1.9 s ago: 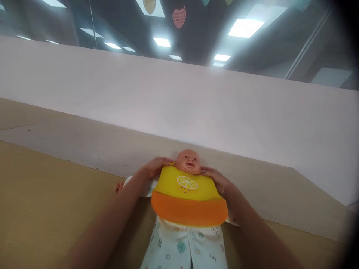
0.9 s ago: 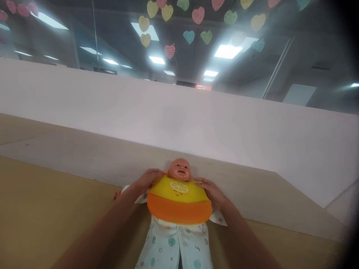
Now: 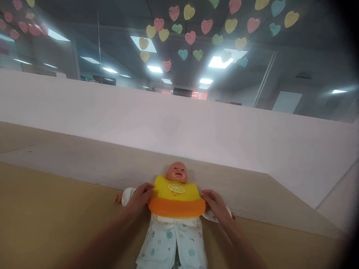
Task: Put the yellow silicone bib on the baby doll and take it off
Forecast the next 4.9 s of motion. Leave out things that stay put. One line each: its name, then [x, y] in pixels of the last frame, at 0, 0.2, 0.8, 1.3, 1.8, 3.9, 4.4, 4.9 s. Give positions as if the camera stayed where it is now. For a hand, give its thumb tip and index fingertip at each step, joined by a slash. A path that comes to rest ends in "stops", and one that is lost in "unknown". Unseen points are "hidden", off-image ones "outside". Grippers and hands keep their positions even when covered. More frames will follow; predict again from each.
baby doll in white patterned pajamas: [176, 220] [176, 220] [176, 220] [176, 220] [176, 220] [179, 231] stops
left hand: [153, 190]/[154, 190] [150, 196]/[153, 196] [150, 198]/[154, 195] [149, 208]/[154, 194] [148, 214]/[154, 198] unknown
right hand: [203, 194]/[203, 194] [210, 202]/[206, 203] [207, 208]/[202, 201] [205, 213]/[200, 208] [208, 212]/[203, 211] [232, 211]/[234, 220] [232, 212]/[236, 222] [233, 214]/[233, 218]

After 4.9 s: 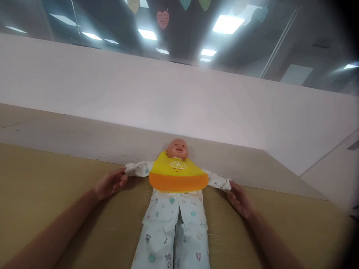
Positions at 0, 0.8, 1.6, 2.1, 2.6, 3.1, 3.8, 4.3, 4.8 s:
right hand: [229, 182]/[228, 185] [229, 182]/[229, 184] [231, 182]/[232, 182] [232, 181]/[233, 182] [232, 187]/[231, 183] [214, 231]/[209, 228] [210, 220]/[207, 222] [206, 216]/[210, 221] [203, 216]/[201, 207]

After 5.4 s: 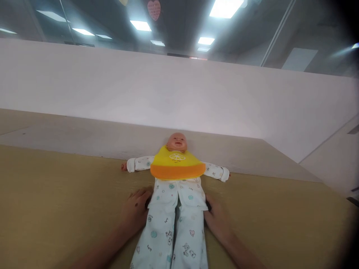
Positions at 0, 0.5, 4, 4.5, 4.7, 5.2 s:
baby doll in white patterned pajamas: [177, 187] [178, 182] [179, 178] [179, 180] [178, 182] [178, 185]
left hand: [149, 203]/[153, 202] [159, 204]/[162, 196] [160, 190]/[165, 192] [163, 194]/[168, 191] [158, 200]/[164, 195] [146, 208]/[148, 211]
right hand: [203, 206]/[196, 202] [198, 197]/[202, 198] unknown

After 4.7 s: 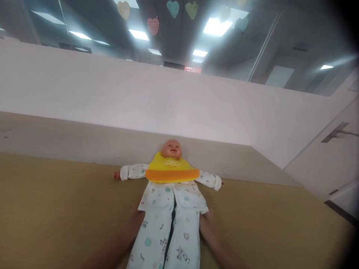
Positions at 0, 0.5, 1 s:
left hand: [152, 208]/[157, 203] [139, 218]/[140, 221] [137, 220]/[153, 205]
right hand: [191, 206]/[185, 201] [199, 225]/[192, 219] [208, 225]/[195, 209]

